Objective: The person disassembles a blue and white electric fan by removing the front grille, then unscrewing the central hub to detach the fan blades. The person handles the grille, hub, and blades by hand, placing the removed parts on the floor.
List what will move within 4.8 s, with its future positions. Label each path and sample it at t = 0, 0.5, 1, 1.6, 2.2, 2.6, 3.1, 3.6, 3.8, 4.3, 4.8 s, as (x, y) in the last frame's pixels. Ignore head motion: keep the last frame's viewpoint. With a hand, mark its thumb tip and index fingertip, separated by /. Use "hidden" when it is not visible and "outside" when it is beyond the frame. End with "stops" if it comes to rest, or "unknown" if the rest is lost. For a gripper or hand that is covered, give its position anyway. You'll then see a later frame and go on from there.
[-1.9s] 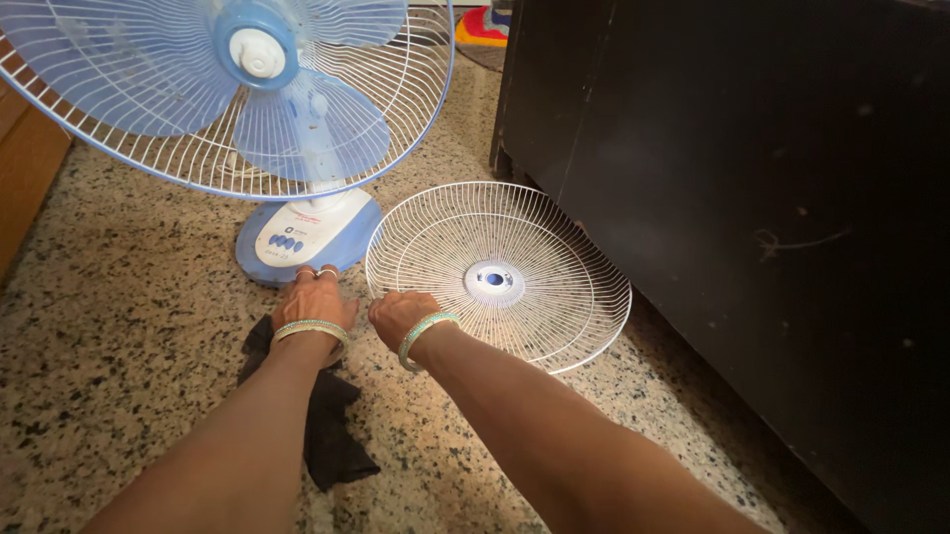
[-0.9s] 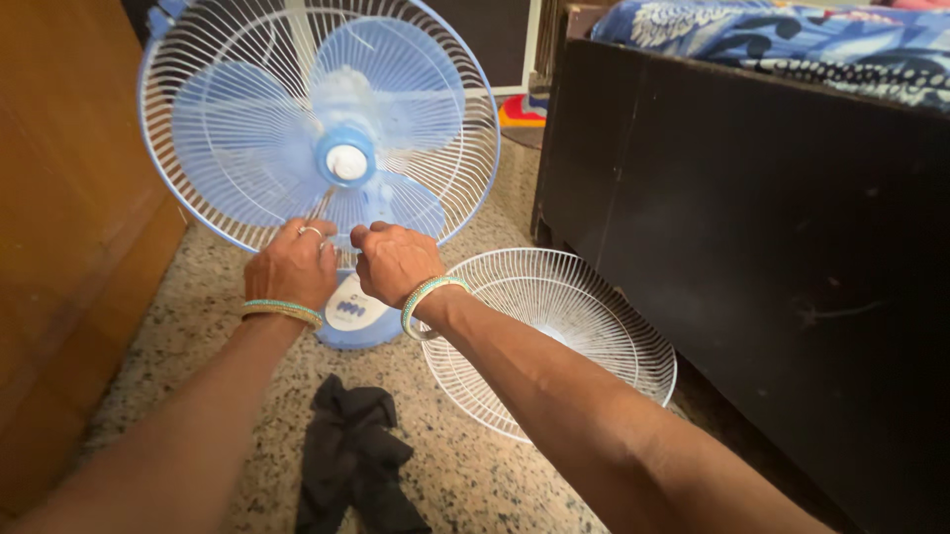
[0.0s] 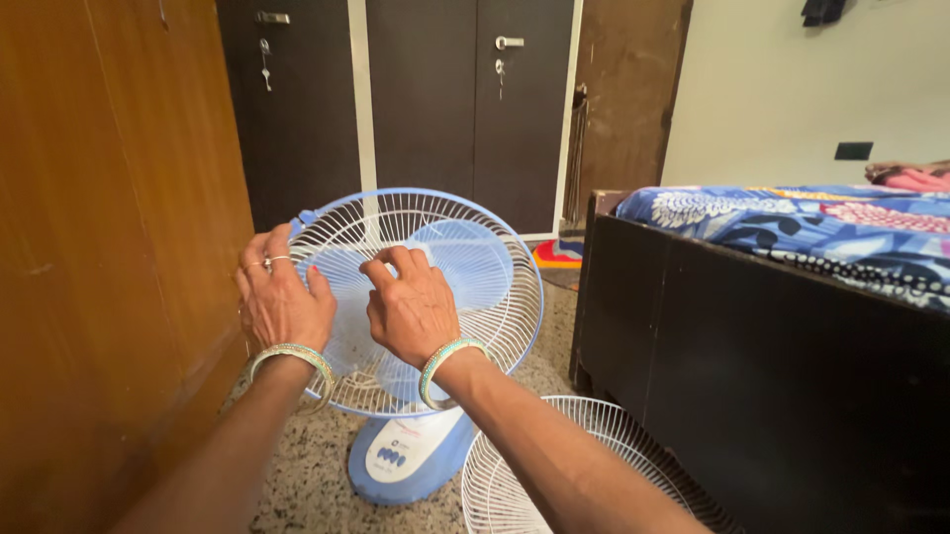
left hand: (314, 272)/(286, 228) (298, 280)/(266, 222) (303, 267)/(271, 220) (280, 260)/(287, 246) (282, 273)/(286, 253) (279, 276)/(289, 251) (308, 249)/(295, 216) (367, 215)/(364, 196) (360, 210)/(361, 203) (338, 218)/(353, 201) (436, 205)/(445, 190)
right hand: (377, 300)/(365, 271) (360, 257)/(328, 214) (363, 251)/(316, 195) (361, 245)/(329, 203) (352, 224)/(333, 208) (343, 218)/(334, 212) (413, 202)/(410, 195) (440, 196)/(429, 188) (431, 200)/(433, 197) (438, 195)/(434, 189) (459, 213)/(459, 186)

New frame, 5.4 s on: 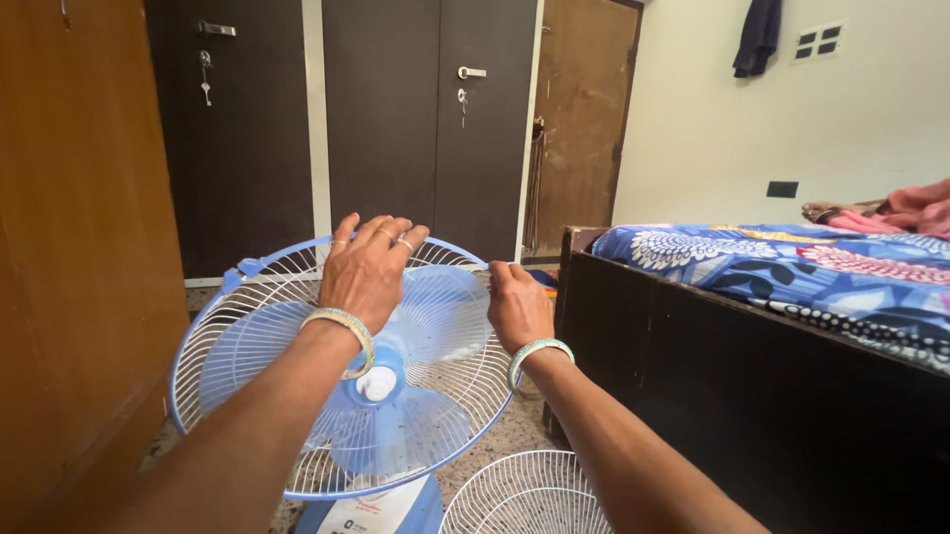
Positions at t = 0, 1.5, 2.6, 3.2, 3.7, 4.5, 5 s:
blue and white table fan: (364, 398) (343, 384) stops
translucent blue fan blades: (377, 369) (358, 359) (366, 356) (364, 353) (364, 353) (368, 351) (368, 346)
white hub cap nut: (376, 383) (363, 378) (369, 372) (365, 371) (365, 371) (369, 366) (370, 363)
left hand: (392, 258)/(420, 231) (321, 368)/(326, 321) (309, 374)/(334, 354) (334, 373)/(318, 370) (342, 368)/(319, 378) stops
right hand: (495, 284)/(492, 270) (367, 385)/(379, 369) (350, 373)/(368, 394) (349, 377)/(374, 386) (351, 378)/(375, 386) (369, 387)/(376, 383) (377, 385)/(382, 377)

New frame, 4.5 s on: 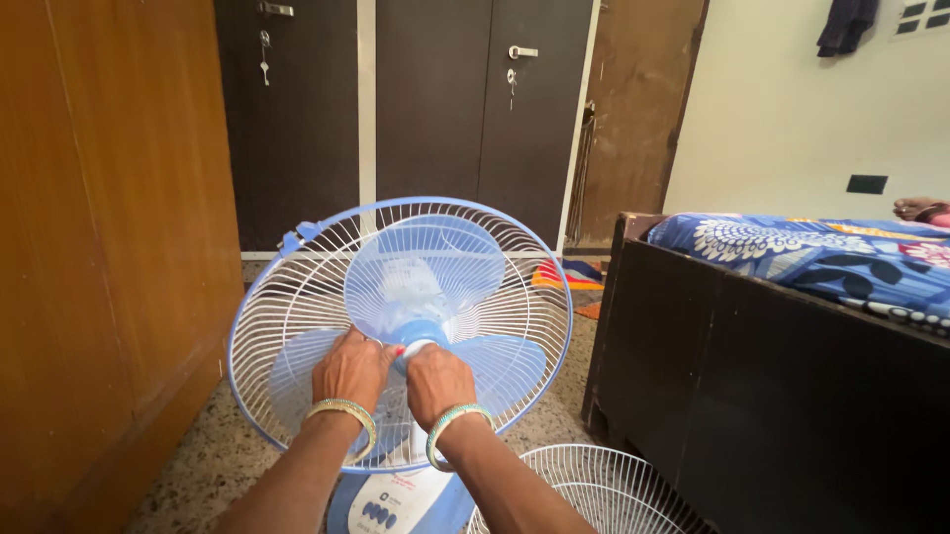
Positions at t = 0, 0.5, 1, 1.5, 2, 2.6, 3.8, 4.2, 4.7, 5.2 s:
right hand: (421, 372)/(427, 368) (429, 370)/(434, 363) (399, 361)/(416, 390) (413, 355)/(410, 380) (410, 354)/(423, 379) (412, 359)/(425, 373) (412, 352)/(438, 364) (413, 352)/(437, 366) (414, 351)/(434, 372) (439, 340)/(418, 370)

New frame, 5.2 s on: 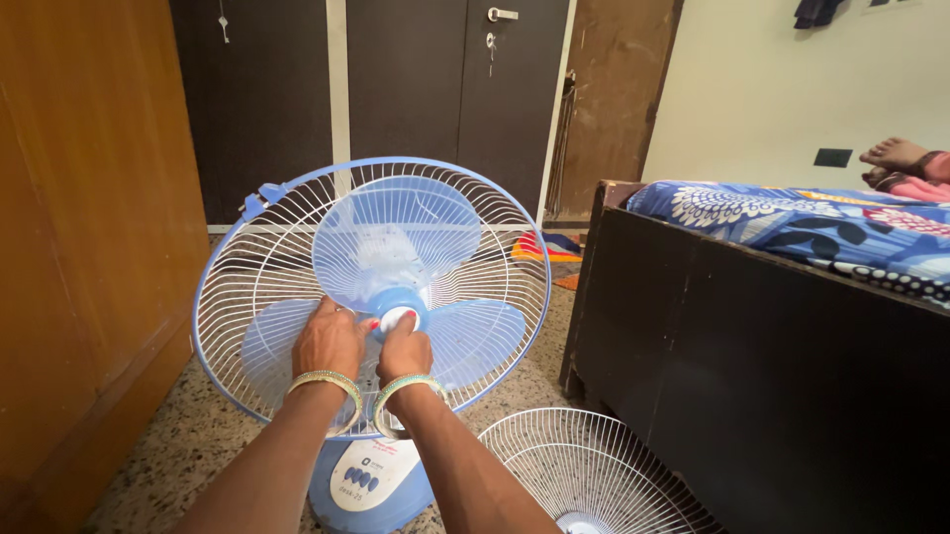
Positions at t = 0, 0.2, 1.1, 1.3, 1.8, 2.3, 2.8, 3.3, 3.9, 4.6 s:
left hand: (373, 321)/(356, 317) (373, 323)/(356, 319) (374, 326)/(359, 322) (374, 327)/(359, 322) (374, 329)/(357, 321) (371, 331)/(356, 324) (369, 337)/(354, 321) (368, 340)/(353, 320) (365, 344)/(354, 329) (367, 347)/(355, 328)
right hand: (411, 311)/(390, 342) (412, 311)/(383, 350) (387, 328)/(420, 327) (394, 324)/(419, 333) (386, 334)/(420, 327) (383, 331)/(418, 329) (384, 332)/(418, 330) (381, 338)/(418, 330) (386, 341)/(423, 331) (388, 341)/(418, 320)

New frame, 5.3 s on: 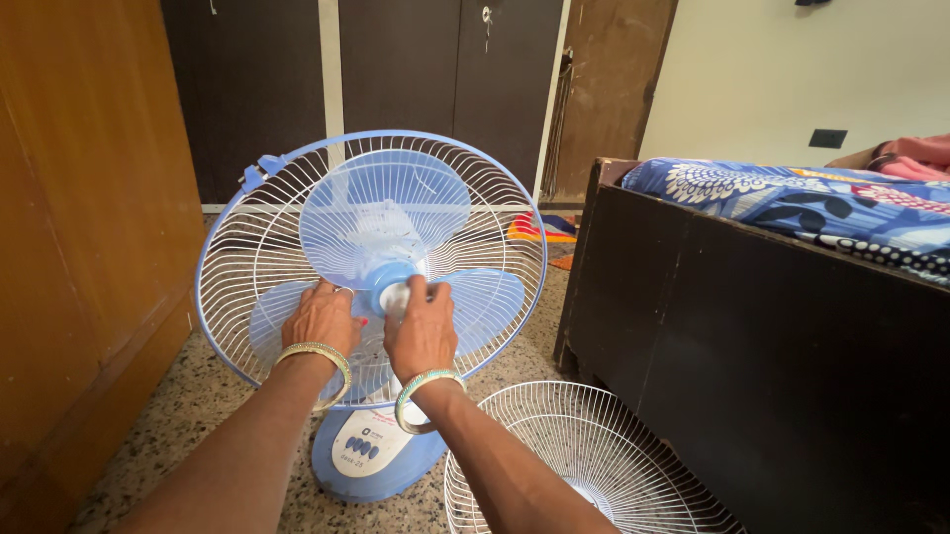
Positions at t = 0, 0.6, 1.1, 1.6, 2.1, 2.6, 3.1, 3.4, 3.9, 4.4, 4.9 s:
left hand: (361, 324)/(351, 304) (354, 326)/(351, 300) (355, 329)/(351, 300) (353, 333)/(354, 302) (352, 333)/(354, 302) (357, 335)/(354, 305) stops
right hand: (391, 320)/(410, 287) (401, 304)/(414, 299) (397, 311)/(416, 290) (398, 322)/(405, 289) (392, 317)/(419, 297) (391, 319)/(398, 287) (388, 309)/(416, 291) (378, 323)/(403, 292) (392, 316)/(396, 290) (387, 316)/(415, 291) (392, 325)/(379, 298)

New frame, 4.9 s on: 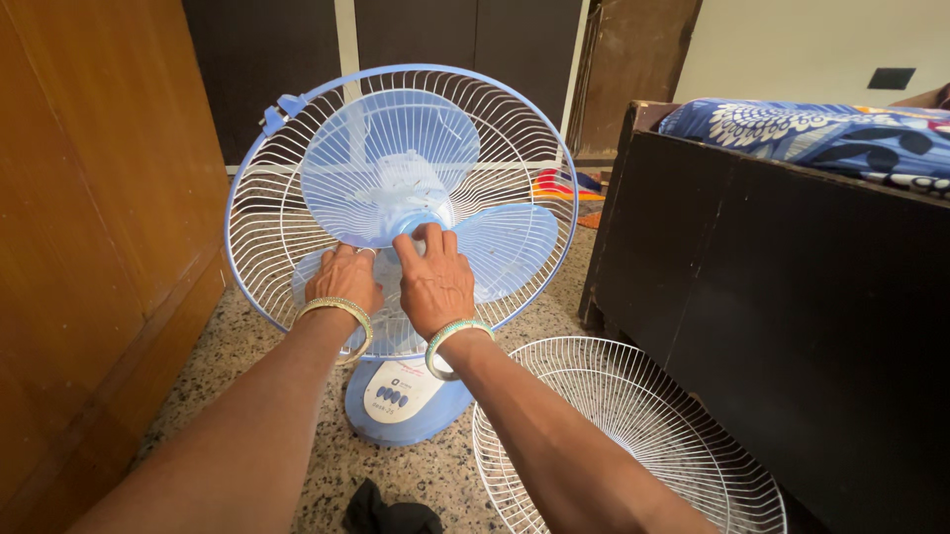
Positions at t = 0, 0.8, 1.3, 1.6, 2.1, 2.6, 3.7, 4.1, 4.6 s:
right hand: (415, 275)/(401, 247) (412, 257)/(444, 249) (415, 262)/(422, 234) (411, 255)/(434, 237) (405, 272)/(421, 242) (417, 266)/(428, 239) (420, 270)/(408, 248) (412, 253)/(427, 239) (419, 284)/(398, 263)

